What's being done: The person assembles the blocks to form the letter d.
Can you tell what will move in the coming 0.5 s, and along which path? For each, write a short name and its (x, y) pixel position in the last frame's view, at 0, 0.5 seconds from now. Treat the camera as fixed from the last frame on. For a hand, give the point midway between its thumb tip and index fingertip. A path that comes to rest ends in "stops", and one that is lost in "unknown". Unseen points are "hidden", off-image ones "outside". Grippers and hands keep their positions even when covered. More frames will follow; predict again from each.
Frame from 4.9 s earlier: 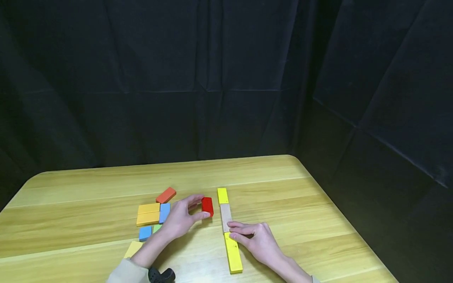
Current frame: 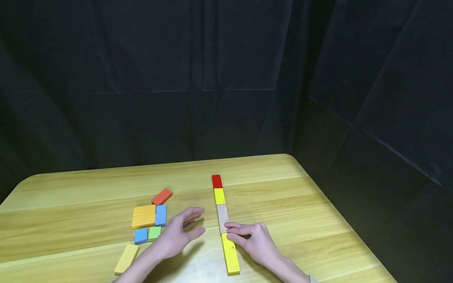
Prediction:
left hand: (215, 214) (196, 232)

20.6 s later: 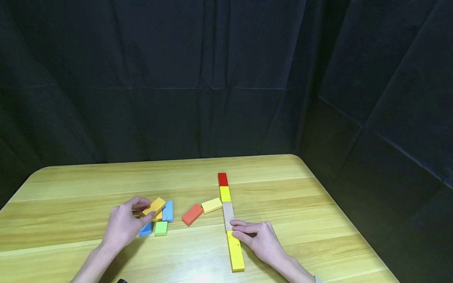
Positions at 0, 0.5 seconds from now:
light orange block: (155, 207) (166, 215)
left hand: (165, 205) (177, 214)

